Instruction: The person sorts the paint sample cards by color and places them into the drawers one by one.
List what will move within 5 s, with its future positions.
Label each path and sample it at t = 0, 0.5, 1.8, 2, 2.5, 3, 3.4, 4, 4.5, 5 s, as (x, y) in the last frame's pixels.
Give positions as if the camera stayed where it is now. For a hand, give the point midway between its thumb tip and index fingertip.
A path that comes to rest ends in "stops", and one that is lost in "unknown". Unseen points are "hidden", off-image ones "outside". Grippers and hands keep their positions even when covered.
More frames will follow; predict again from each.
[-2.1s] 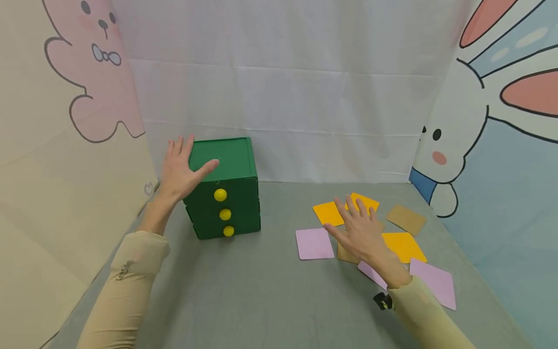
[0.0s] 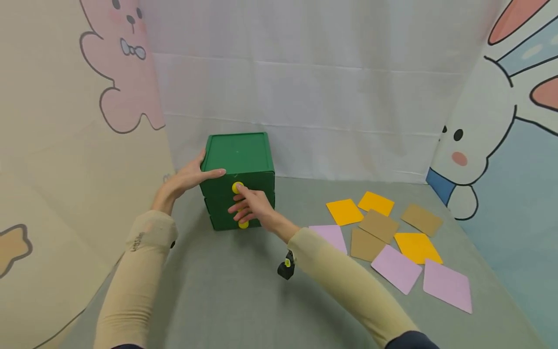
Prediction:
green top drawer with yellow knob: (238, 184) (238, 184) (235, 195) (235, 197) (235, 202) (234, 207) stops
right hand: (233, 193) (230, 192) (228, 214) (228, 219) (227, 227) (227, 236) (227, 243) (298, 245) (320, 243) (319, 244)

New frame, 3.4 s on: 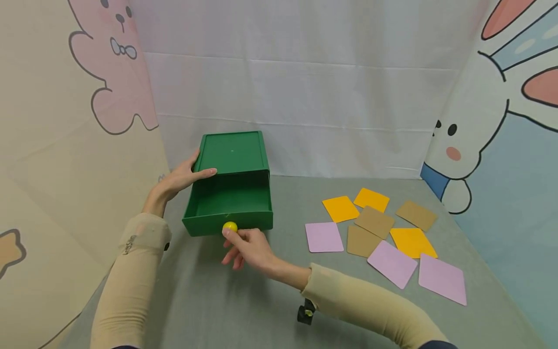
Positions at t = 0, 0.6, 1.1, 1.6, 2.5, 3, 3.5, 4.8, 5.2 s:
pink paint sample card: (324, 238) (324, 238) (321, 238) (322, 239) (304, 210) (296, 188) (272, 183) (240, 203) (240, 203)
right hand: (223, 242) (295, 243) (316, 240) (316, 241) (301, 212) (292, 190) (269, 185) (235, 192) (282, 195)

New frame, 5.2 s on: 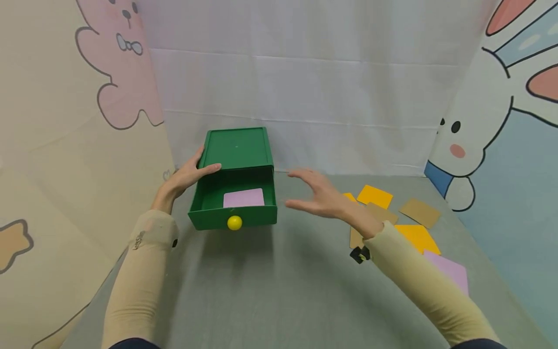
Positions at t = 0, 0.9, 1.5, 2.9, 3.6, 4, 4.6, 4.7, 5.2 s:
pink paint sample card: (390, 257) (390, 257) (393, 255) (358, 224) (328, 200) (314, 188) (281, 180) (276, 178) (253, 180)
right hand: (286, 190) (384, 253) (387, 259) (355, 224) (326, 202) (312, 190) (280, 182) (275, 180) (252, 180)

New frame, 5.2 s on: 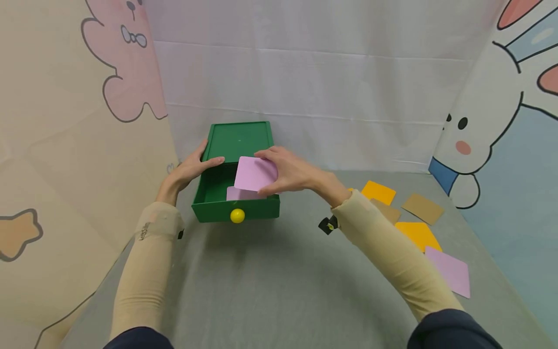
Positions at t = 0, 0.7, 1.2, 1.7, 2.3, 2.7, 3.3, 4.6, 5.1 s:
pink paint sample card: (255, 174) (253, 192) stops
pink paint sample card: (450, 271) (450, 271) (450, 271) (450, 271) (448, 268) (450, 272) (452, 268) (355, 180) (312, 172)
right hand: (255, 175) (252, 178) (329, 197) (417, 233) (440, 262) (440, 269) (445, 268) (349, 185) (311, 175)

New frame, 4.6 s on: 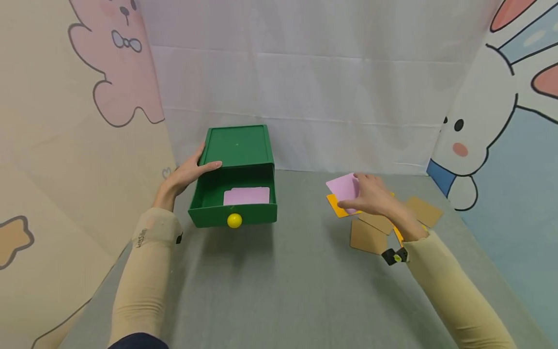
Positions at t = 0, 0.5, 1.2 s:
pink paint sample card: (345, 192) (305, 182) (259, 184)
right hand: (346, 190) (308, 181) (260, 180)

